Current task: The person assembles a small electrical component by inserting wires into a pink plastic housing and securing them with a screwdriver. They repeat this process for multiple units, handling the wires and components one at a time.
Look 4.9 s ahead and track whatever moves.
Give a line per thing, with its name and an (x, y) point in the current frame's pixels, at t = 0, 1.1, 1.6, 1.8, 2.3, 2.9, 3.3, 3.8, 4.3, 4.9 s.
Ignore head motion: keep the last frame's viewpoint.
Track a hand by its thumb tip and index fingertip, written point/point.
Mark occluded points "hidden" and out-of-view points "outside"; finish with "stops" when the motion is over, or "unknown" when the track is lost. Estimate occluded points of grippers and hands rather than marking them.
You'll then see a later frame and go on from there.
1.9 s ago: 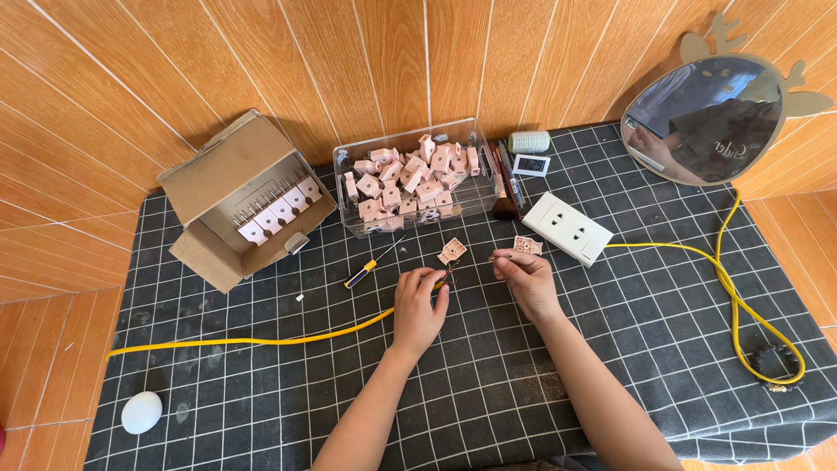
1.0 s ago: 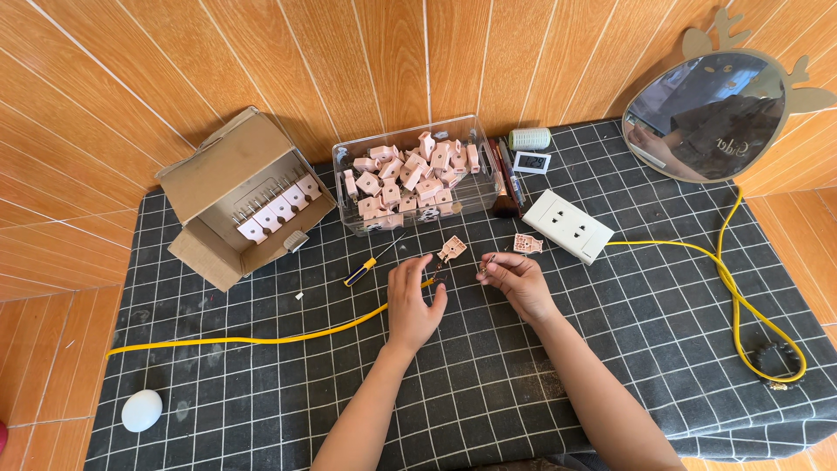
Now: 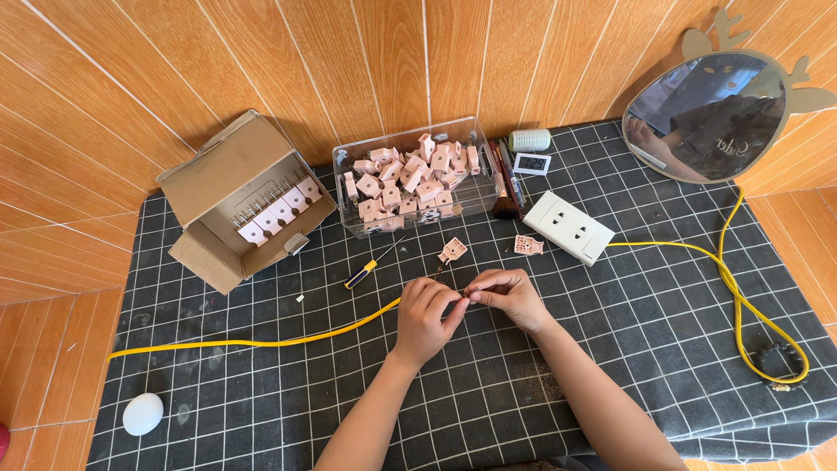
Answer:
small metal plug prong: (468, 294) (484, 269) (484, 267) (486, 267) (486, 266) (487, 267) (484, 269) (483, 271) (478, 271) (468, 282)
left hand: (466, 298)/(460, 299) (428, 279)/(428, 278) (419, 276)/(419, 273) (439, 290)/(434, 280) (433, 287)/(427, 281) (448, 292)/(445, 287) (465, 297)/(467, 294) (459, 295)/(465, 292) stops
right hand: (470, 296)/(468, 288) (484, 269)/(481, 265) (485, 268)/(482, 264) (486, 267)/(483, 263) (487, 267)/(484, 262) (487, 269)/(484, 264) (486, 270)/(483, 265) (486, 269)/(483, 264) (484, 270)/(480, 265) (471, 283)/(467, 276)

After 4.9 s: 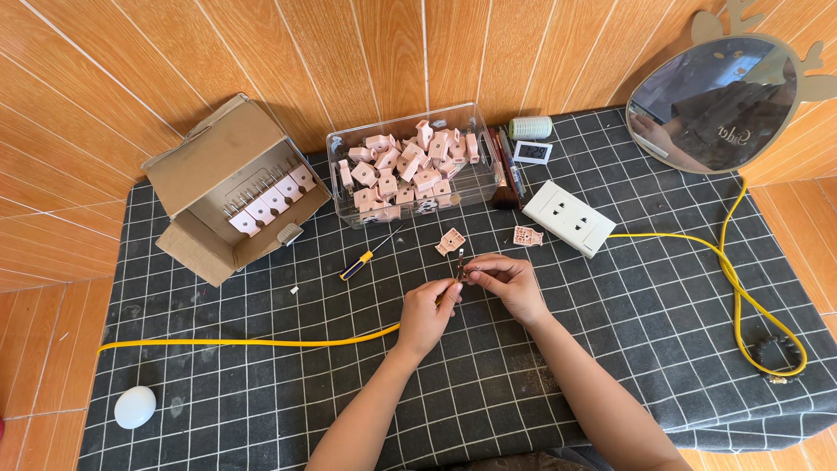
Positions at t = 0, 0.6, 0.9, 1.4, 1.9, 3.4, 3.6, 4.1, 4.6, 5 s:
small metal plug prong: (467, 273) (463, 276) (462, 279) (461, 277) (463, 272) (493, 263) stops
right hand: (469, 274)/(466, 268) (466, 280)/(464, 275) (466, 282)/(463, 280) (460, 283)/(463, 278) (472, 267)/(466, 262) (470, 275)/(466, 272) (470, 276)/(471, 275) (475, 278)/(471, 280) (470, 278)/(469, 273) (501, 256)/(493, 251)

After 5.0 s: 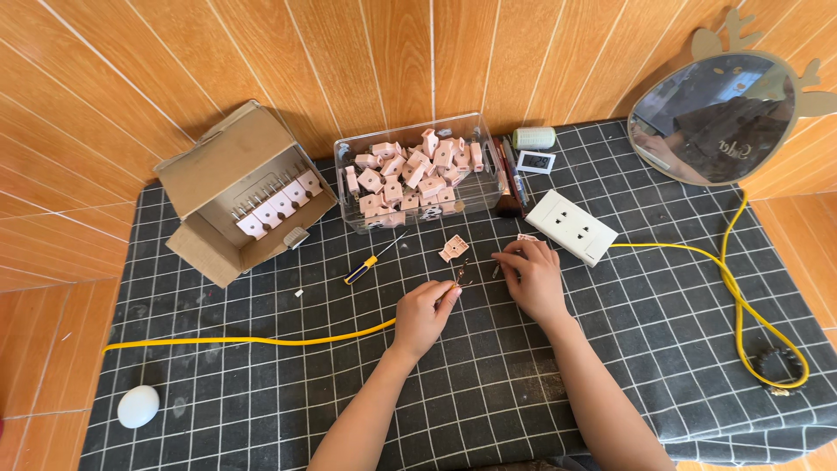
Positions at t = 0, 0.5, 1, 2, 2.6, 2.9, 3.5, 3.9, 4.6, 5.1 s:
small metal plug prong: (496, 271) (489, 270) (490, 261) (478, 270) (470, 276) (468, 278) (466, 279) (466, 284) (471, 280) (471, 276)
right hand: (504, 264)/(495, 258) (495, 269)/(491, 265) (494, 261)/(491, 255) (486, 268)/(483, 260) (477, 275)/(476, 270) (474, 278)/(475, 273) (467, 287)/(474, 279) (471, 288)/(470, 294) (473, 277)/(475, 277) (477, 273)/(474, 272)

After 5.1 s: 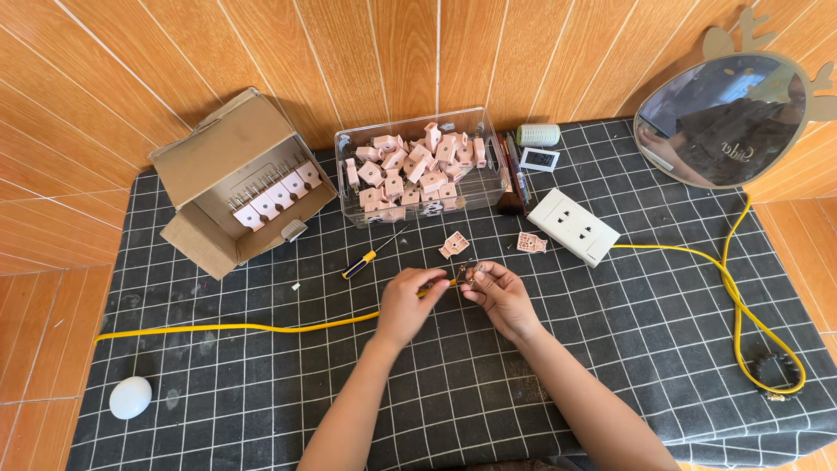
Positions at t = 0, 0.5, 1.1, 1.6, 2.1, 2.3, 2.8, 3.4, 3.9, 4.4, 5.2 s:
yellow and black screwdriver: (366, 259) (372, 259) (409, 282) (408, 284) (411, 279) (412, 283) (414, 284) (415, 287) (394, 272) (362, 267) (362, 267)
small metal plug prong: (471, 275) (473, 270) (475, 268) (471, 272) (478, 270) (476, 270) (479, 269) (480, 271) (480, 265) (477, 267) (511, 284)
left hand: (446, 282)/(446, 273) (373, 264)/(374, 250) (412, 284)/(413, 276) (409, 281)/(410, 280) (413, 282)/(419, 277) (405, 271)/(412, 273) (409, 274)/(416, 269) (418, 285)/(427, 278) (394, 281)/(398, 263) (399, 269)/(402, 261) (463, 299)/(471, 297)
right hand: (477, 272)/(474, 270) (481, 266)/(477, 263) (481, 265)/(478, 263) (476, 271)/(475, 269) (479, 270)/(478, 269) (479, 270)/(478, 268) (480, 270)/(480, 267) (482, 270)/(481, 268) (481, 266)/(478, 263) (482, 266)/(480, 266) (521, 248)/(524, 236)

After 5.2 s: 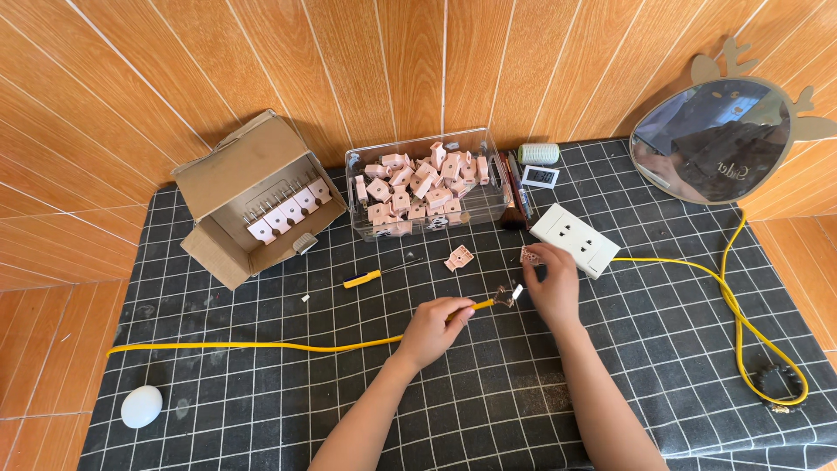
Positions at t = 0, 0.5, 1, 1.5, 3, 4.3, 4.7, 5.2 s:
yellow cable with stripped end: (306, 348) (304, 360) (309, 360) (310, 367) stops
pink plug housing half: (531, 256) (520, 265) (514, 269) (504, 276) (505, 275) (497, 273) (489, 270) (489, 273)
small metal plug prong: (515, 293) (494, 265) (502, 275) hidden (498, 274) (484, 262) (491, 264) (491, 264)
right hand: (525, 260)/(527, 248) (510, 267)/(524, 252) (505, 268)/(515, 266) (504, 266)/(490, 260) (504, 267)/(493, 262) (497, 269)/(490, 259) (493, 286)/(482, 254) (495, 284)/(480, 258)

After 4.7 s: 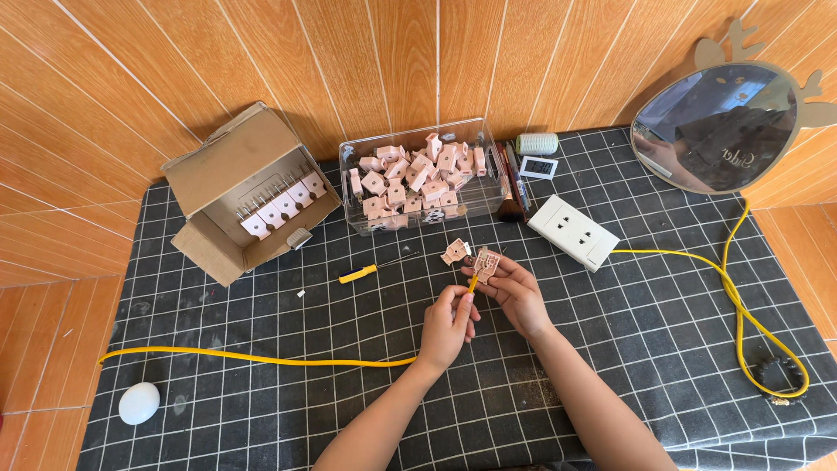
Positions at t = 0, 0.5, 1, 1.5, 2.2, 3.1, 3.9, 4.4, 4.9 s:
yellow cable with stripped end: (309, 362) (308, 366) (306, 364) (308, 367) (307, 373) (302, 380) (299, 361) (302, 370) (300, 376)
pink plug housing half: (487, 264) (486, 268) (485, 271) (488, 270) (477, 279) (465, 301) (473, 284) stops
small metal plug prong: (488, 259) (489, 259) (487, 263) (497, 262) (484, 273) (470, 293) (483, 279) stops
left hand: (469, 295)/(476, 296) (462, 295)/(463, 295) (458, 295)/(460, 297) (470, 301)/(474, 303) (464, 290)/(455, 279) (465, 295)/(463, 288) (474, 302)/(464, 281) (472, 296)/(472, 285) (474, 299)/(474, 297)
right hand: (491, 281)/(479, 249) (492, 278)/(478, 252) (487, 272)/(476, 257) (492, 266)/(480, 254) (479, 275)/(468, 263) (460, 299)/(448, 291) (471, 282)/(463, 270) stops

